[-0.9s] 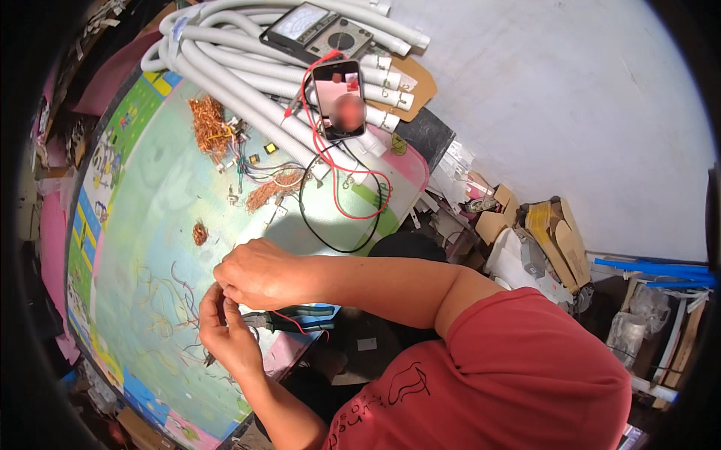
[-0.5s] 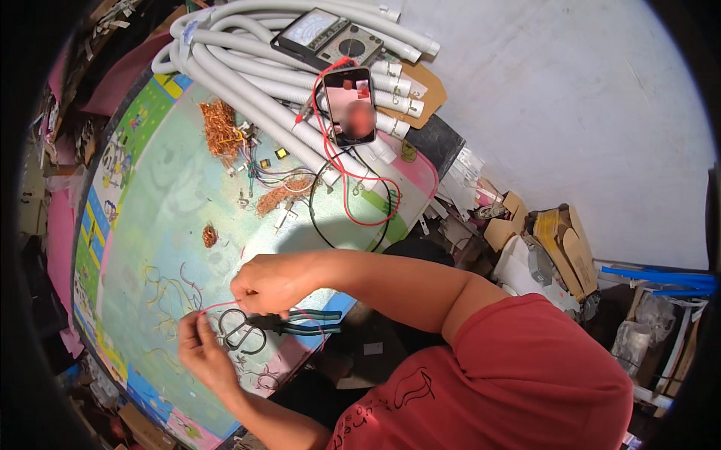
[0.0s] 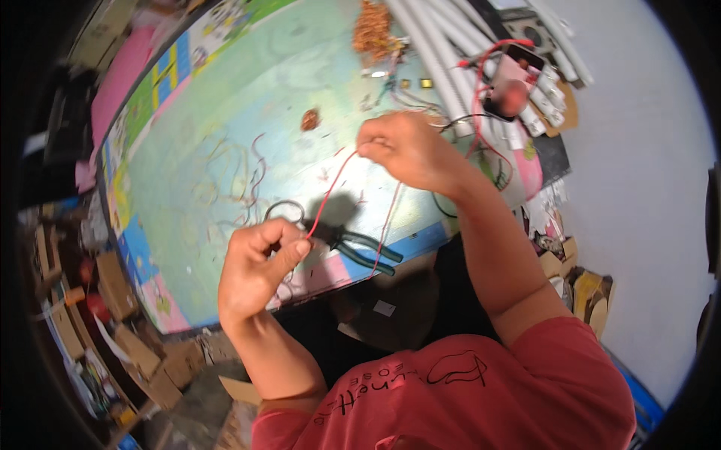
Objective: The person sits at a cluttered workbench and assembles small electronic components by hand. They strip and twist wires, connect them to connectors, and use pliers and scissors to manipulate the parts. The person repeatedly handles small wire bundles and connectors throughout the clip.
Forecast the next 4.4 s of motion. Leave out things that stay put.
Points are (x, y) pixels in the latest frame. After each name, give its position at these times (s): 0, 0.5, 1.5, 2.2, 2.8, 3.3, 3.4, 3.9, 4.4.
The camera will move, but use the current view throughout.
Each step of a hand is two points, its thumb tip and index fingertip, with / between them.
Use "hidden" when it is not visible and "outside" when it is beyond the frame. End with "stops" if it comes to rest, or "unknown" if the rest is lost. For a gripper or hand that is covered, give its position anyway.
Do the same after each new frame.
long thin red wire: (351, 155) (250, 293) (319, 94) (319, 89) (328, 85) (329, 90) (327, 89) (333, 91) (350, 162)
left hand: (301, 242)/(297, 250) (135, 324)/(142, 329) (264, 221)/(272, 227) (338, 202)/(338, 214) (346, 203)/(346, 208) (339, 209)/(335, 219) (341, 214)/(335, 225) (332, 214)/(332, 227) (328, 198)/(332, 209)
right hand: (361, 153)/(366, 149) (315, 290)/(323, 282) (344, 158)/(345, 151) (351, 187)/(353, 183) (359, 181)/(365, 176) (346, 219)/(359, 207) (349, 223)/(361, 213) (356, 208)/(370, 210) (382, 144)/(368, 133)

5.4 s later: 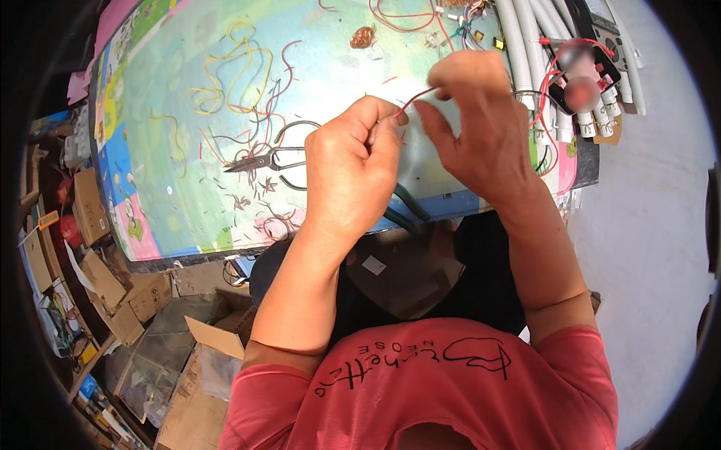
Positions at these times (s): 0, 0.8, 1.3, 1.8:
long thin red wire: (434, 22) (383, 41) (389, 21) (404, 23)
left hand: (391, 118)/(401, 123) (402, 144)/(402, 143) (404, 132)/(411, 135) (378, 126)/(388, 129)
right hand: (423, 104)/(436, 82) (424, 145)/(430, 143) (431, 118)/(440, 124) (478, 65)/(471, 70)

